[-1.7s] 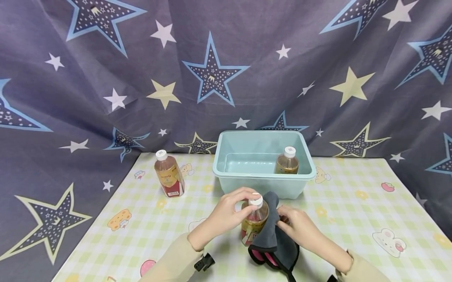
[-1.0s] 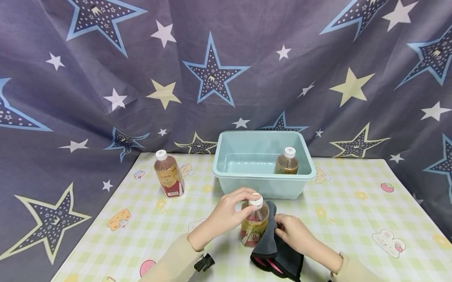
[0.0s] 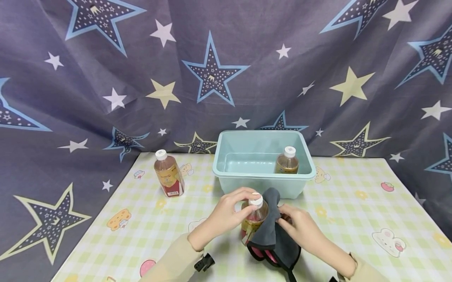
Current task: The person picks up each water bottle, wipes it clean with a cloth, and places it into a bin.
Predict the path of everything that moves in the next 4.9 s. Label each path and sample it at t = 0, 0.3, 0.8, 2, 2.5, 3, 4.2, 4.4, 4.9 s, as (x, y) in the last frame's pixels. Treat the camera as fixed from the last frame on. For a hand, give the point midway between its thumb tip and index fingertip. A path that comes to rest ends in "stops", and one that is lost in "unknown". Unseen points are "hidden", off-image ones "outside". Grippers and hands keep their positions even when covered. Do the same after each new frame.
dark gray cloth with pink lining: (273, 234) (273, 234) (274, 239) (277, 245) (282, 244) (284, 244) (282, 245) (282, 245) (281, 237)
right hand: (269, 217) (269, 218) (270, 221) (273, 228) (281, 229) (281, 230) (280, 231) (279, 231) (280, 222)

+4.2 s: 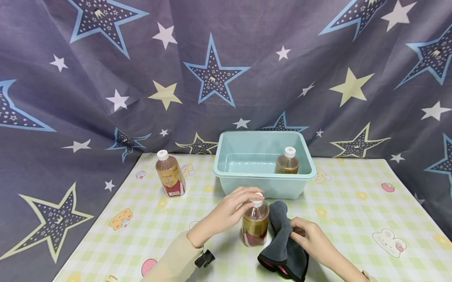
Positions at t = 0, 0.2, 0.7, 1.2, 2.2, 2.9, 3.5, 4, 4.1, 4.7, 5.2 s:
dark gray cloth with pink lining: (282, 244) (283, 245) (281, 236) (275, 228) (274, 244) (273, 235) (273, 231) (273, 238) (274, 239) (275, 244) (273, 238)
right hand: (280, 230) (279, 230) (280, 222) (273, 211) (270, 228) (270, 219) (270, 214) (270, 221) (270, 222) (272, 227) (269, 221)

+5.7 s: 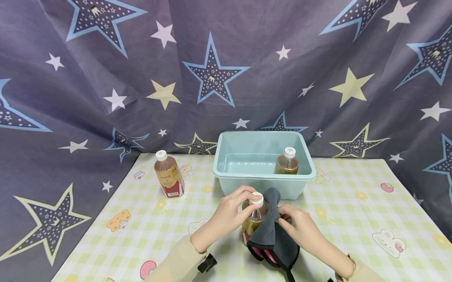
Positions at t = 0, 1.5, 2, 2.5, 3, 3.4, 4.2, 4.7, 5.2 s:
dark gray cloth with pink lining: (273, 234) (276, 245) (281, 244) (283, 244) (283, 244) (282, 244) (278, 232) (277, 237) (277, 245)
right hand: (269, 216) (273, 228) (278, 229) (281, 229) (281, 230) (280, 228) (275, 214) (273, 219) (271, 228)

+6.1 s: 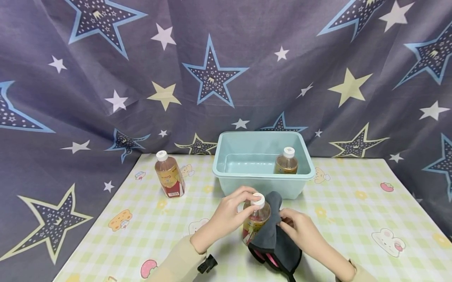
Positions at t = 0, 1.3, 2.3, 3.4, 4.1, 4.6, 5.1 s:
amber drink bottle with white cap: (256, 222) (256, 222) (254, 220) (256, 222) (251, 217) (249, 191) (254, 165)
dark gray cloth with pink lining: (275, 237) (276, 246) (273, 235) (275, 247) (279, 246) stops
left hand: (254, 203) (254, 203) (254, 203) (254, 204) (248, 195) (247, 168) (254, 136)
right hand: (271, 221) (269, 230) (270, 220) (270, 231) (276, 232) stops

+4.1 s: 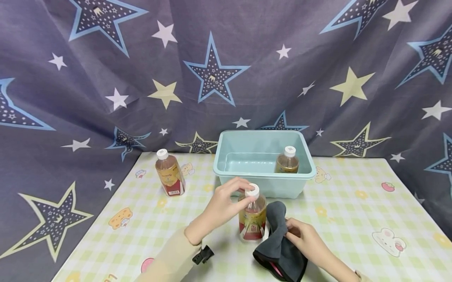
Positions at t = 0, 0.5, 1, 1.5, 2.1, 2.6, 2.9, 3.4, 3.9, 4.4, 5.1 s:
amber drink bottle with white cap: (252, 216) (250, 190) (256, 164) (261, 146) (263, 148) (264, 155) (265, 159) (263, 163) stops
left hand: (249, 194) (248, 167) (255, 135) (261, 116) (262, 122) (264, 132) (264, 138) (261, 147) (262, 151) (261, 151) (250, 146)

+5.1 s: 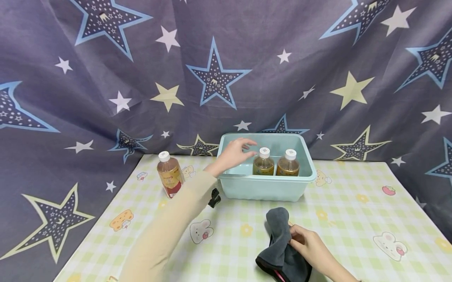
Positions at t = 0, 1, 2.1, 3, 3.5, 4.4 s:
amber drink bottle with white cap: (171, 177) (171, 177) (171, 177) (173, 177) (182, 184) (215, 200)
left hand: (251, 148) (201, 148) (162, 151) (163, 156) (170, 161) (206, 178)

